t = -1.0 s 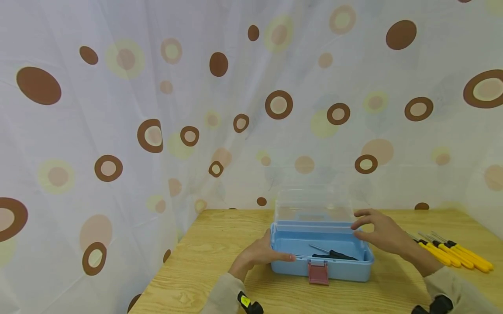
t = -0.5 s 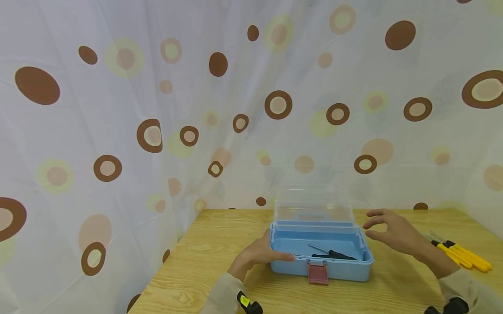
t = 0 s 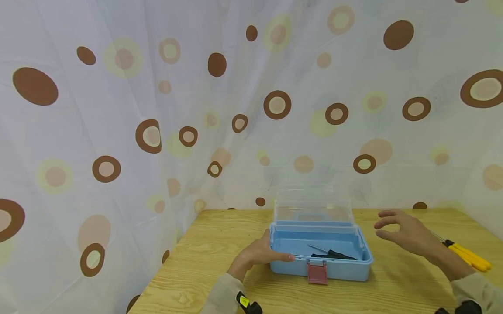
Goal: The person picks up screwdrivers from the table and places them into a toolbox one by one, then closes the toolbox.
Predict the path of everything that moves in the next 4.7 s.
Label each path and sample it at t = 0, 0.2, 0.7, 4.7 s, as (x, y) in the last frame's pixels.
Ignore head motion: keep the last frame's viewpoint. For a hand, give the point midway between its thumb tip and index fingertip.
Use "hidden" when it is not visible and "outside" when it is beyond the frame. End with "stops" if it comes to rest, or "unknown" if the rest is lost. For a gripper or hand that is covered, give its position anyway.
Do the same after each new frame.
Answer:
right hand: (375, 228) (379, 228) (392, 229) (427, 231)

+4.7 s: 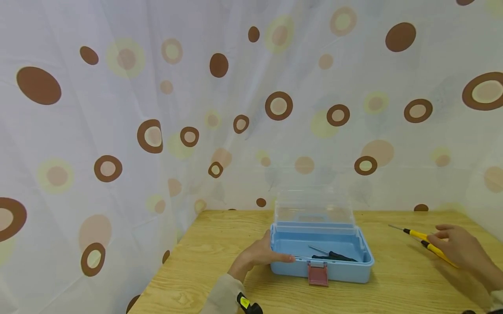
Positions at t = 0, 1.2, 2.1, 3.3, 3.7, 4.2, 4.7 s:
yellow-handled screwdriver: (416, 234) (385, 222) (361, 220) (333, 220) (328, 222) (329, 222) (323, 211)
right hand: (429, 233) (400, 217) (376, 213) (345, 217) (340, 218) (341, 214) (347, 212)

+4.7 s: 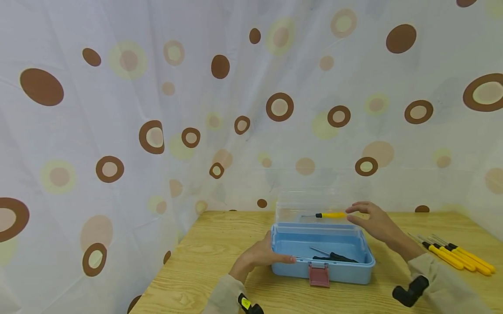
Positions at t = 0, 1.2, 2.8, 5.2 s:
right hand: (348, 213) (377, 212) (413, 224) unknown

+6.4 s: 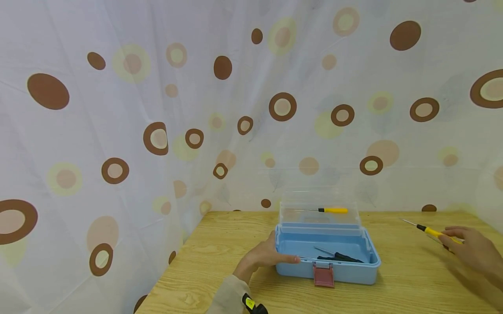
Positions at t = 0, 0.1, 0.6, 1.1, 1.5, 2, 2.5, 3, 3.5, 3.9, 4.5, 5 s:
yellow-handled screwdriver: (431, 232) (429, 229) (419, 223) (405, 219) (391, 217) (373, 216) (361, 215) (348, 217) (339, 220) (335, 221) (334, 228) (334, 228)
right hand: (439, 230) (436, 228) (427, 222) (411, 218) (398, 215) (380, 215) (367, 215) (356, 216) (346, 218) (342, 218) (347, 215) (359, 213)

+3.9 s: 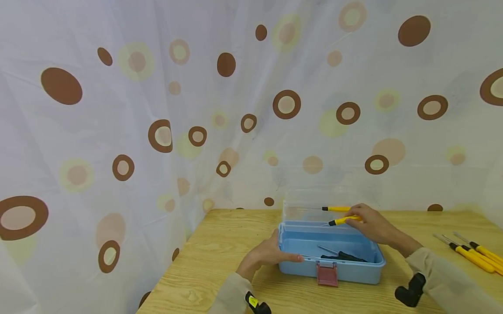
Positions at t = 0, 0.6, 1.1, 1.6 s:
right hand: (347, 218) (351, 215) (364, 213) (377, 211)

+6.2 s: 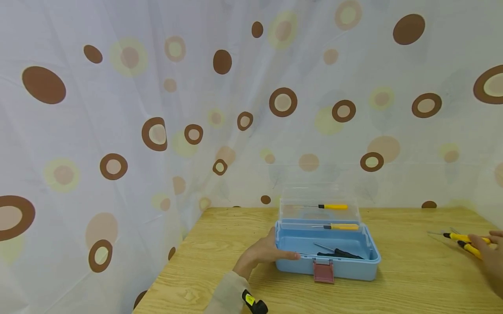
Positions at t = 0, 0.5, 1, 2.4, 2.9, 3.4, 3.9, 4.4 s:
yellow-handled screwdriver: (461, 237) (449, 231) (438, 224) (389, 214) (368, 213) (354, 215) (340, 217) (330, 215)

